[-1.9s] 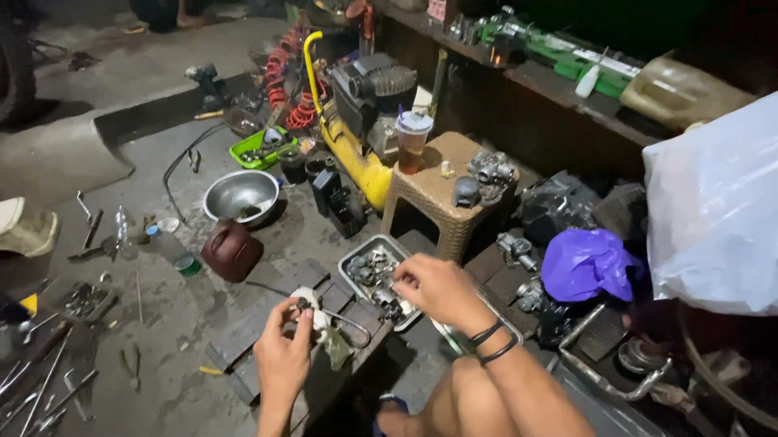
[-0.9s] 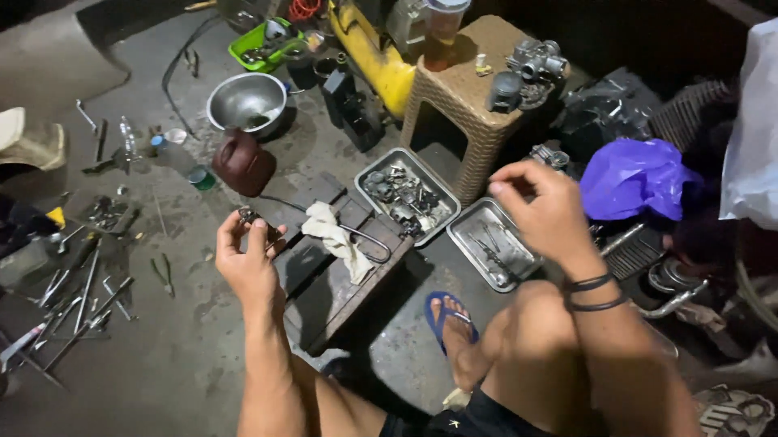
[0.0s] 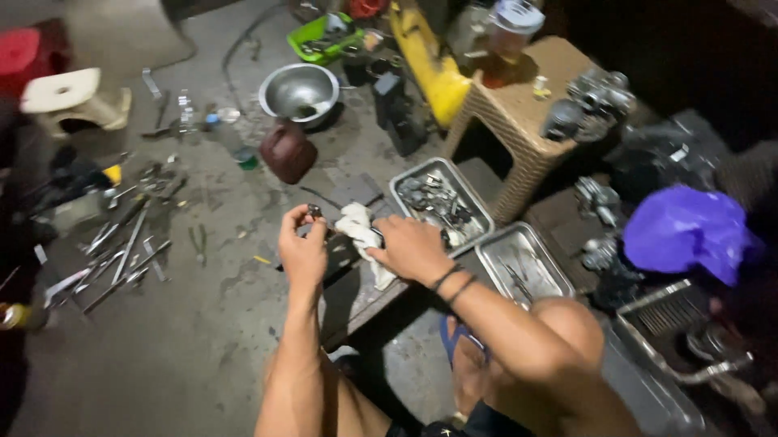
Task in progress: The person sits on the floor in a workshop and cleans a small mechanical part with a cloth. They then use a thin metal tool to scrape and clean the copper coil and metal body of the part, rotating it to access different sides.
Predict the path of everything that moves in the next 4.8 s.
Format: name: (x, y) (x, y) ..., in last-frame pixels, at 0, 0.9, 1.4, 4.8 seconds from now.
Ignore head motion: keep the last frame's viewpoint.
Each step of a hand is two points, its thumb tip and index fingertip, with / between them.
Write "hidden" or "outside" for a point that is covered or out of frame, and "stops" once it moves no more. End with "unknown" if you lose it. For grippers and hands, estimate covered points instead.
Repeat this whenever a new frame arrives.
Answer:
small copper coil with metal ends: (315, 215) (443, 206) (496, 164) hidden
white cloth rag: (363, 239) (476, 211) (575, 134) (532, 65)
left hand: (318, 221)/(309, 210) (447, 209)/(440, 196) (500, 157)/(485, 155) unknown
right hand: (368, 252)/(375, 227) (468, 205)/(463, 188) (592, 113)/(590, 104) unknown

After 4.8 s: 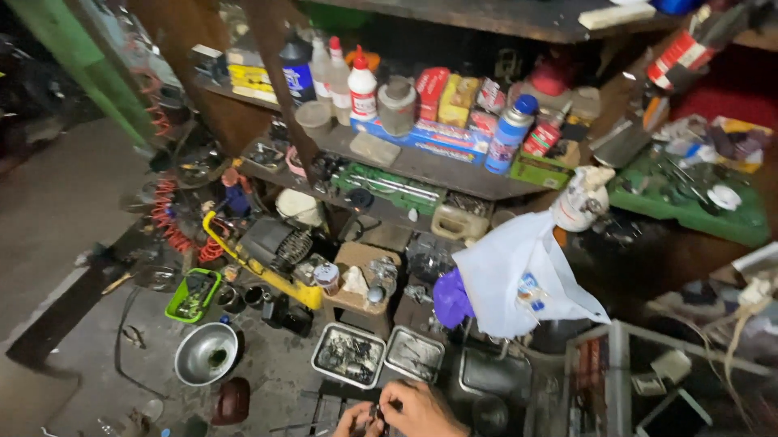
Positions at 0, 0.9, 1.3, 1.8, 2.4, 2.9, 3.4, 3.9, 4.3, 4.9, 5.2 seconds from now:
small copper coil with metal ends: (374, 416) (380, 436) outside outside outside outside outside outside outside (352, 432) outside
right hand: (384, 404)/(384, 406) (442, 431)/(437, 432) (513, 415)/(505, 417) (479, 381)/(475, 377) (415, 367)/(414, 366) (422, 378)/(423, 382) (422, 375)/(422, 372) (427, 366)/(426, 363) (422, 353)/(423, 349) (365, 398)/(360, 390) (377, 382)/(375, 372)

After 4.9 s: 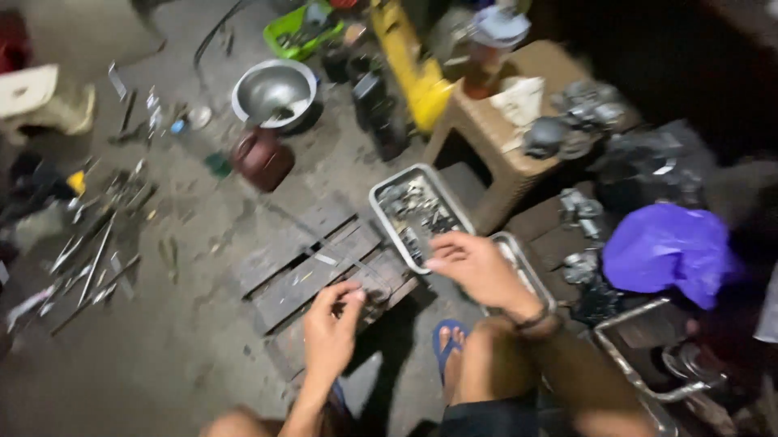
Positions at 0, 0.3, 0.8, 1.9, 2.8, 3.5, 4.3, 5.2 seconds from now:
small copper coil with metal ends: (368, 300) (338, 321) stops
white cloth rag: (519, 104) (519, 104) (517, 89) (368, 272) (393, 267) (440, 227) (477, 236) (382, 296)
thin flat metal blade: (421, 239) (459, 227) (431, 224) hidden hidden (400, 303) hidden hidden
left hand: (359, 295)/(360, 287) (469, 242)/(469, 255) (438, 243)/(443, 239) (362, 274)/(358, 259) (378, 283)/(373, 278) (397, 309)/(394, 301) (371, 298)/(370, 290) (362, 302)/(365, 302)
right hand: (429, 265)/(428, 247) (477, 254)/(486, 235) (526, 111)/(520, 108) (359, 280)/(357, 253) (375, 279)/(380, 262) (424, 216)/(429, 212) (489, 210)/(488, 217) (416, 295)/(378, 282)

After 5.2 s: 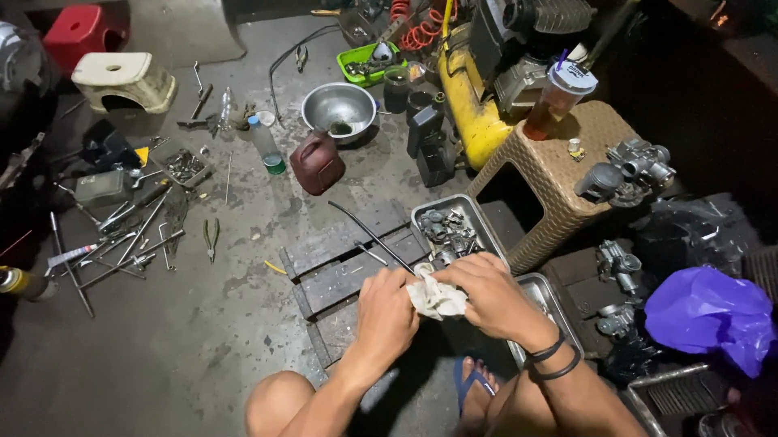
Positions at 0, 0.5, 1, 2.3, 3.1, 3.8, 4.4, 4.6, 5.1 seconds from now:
white cloth rag: (435, 295) (451, 312) (490, 283) (449, 272) (453, 241) (563, 144) (578, 151) stops
thin flat metal blade: hidden hidden (439, 292) (401, 259) (332, 251) (424, 246) (433, 205) (437, 216) (413, 266)
left hand: (414, 298)/(418, 298) (435, 311)/(435, 304) (424, 297)/(422, 299) (394, 247)/(390, 252) (325, 245)/(324, 252) (414, 241)/(417, 238) (359, 256)/(361, 265) (349, 280)/(344, 273) (387, 315)/(370, 301)
right hand: (469, 301)/(434, 280) (486, 304)/(455, 302) (520, 296)/(499, 278) (442, 284)/(446, 273) (468, 247)/(470, 246) (564, 138)/(591, 106) (434, 199)/(435, 193) (434, 209)/(437, 198) (407, 237)/(405, 230)

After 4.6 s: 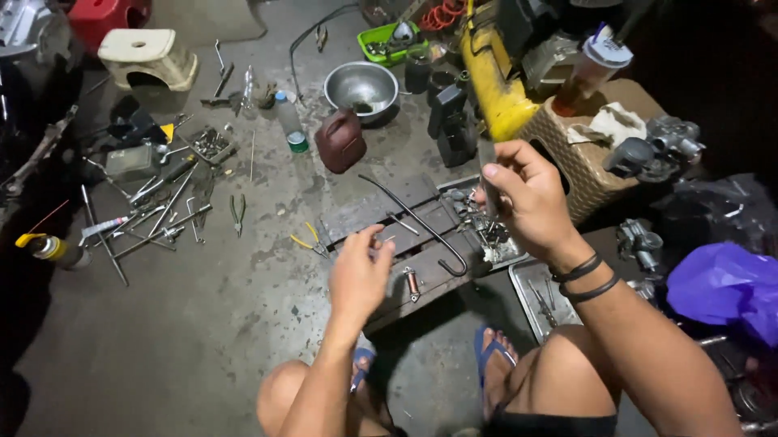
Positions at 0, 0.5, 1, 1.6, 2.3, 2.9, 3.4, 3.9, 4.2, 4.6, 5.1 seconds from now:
small copper coil with metal ends: (412, 284) (413, 276) (437, 291) (426, 292) (433, 313) (445, 314) stops
thin flat metal blade: (489, 177) (463, 226) (490, 236) (429, 262) (436, 290) (445, 290) stops
left hand: (393, 243)/(386, 239) (421, 283)/(404, 269) (449, 288)/(428, 254) (419, 283)/(424, 263) (427, 315)/(416, 290) (438, 314)/(433, 289) stops
right hand: (487, 170)/(488, 161) (459, 198)/(455, 191) (490, 239)/(480, 233) (433, 268)/(427, 256) (453, 291)/(446, 279) (458, 296)/(450, 284) (465, 291)/(458, 276) stops

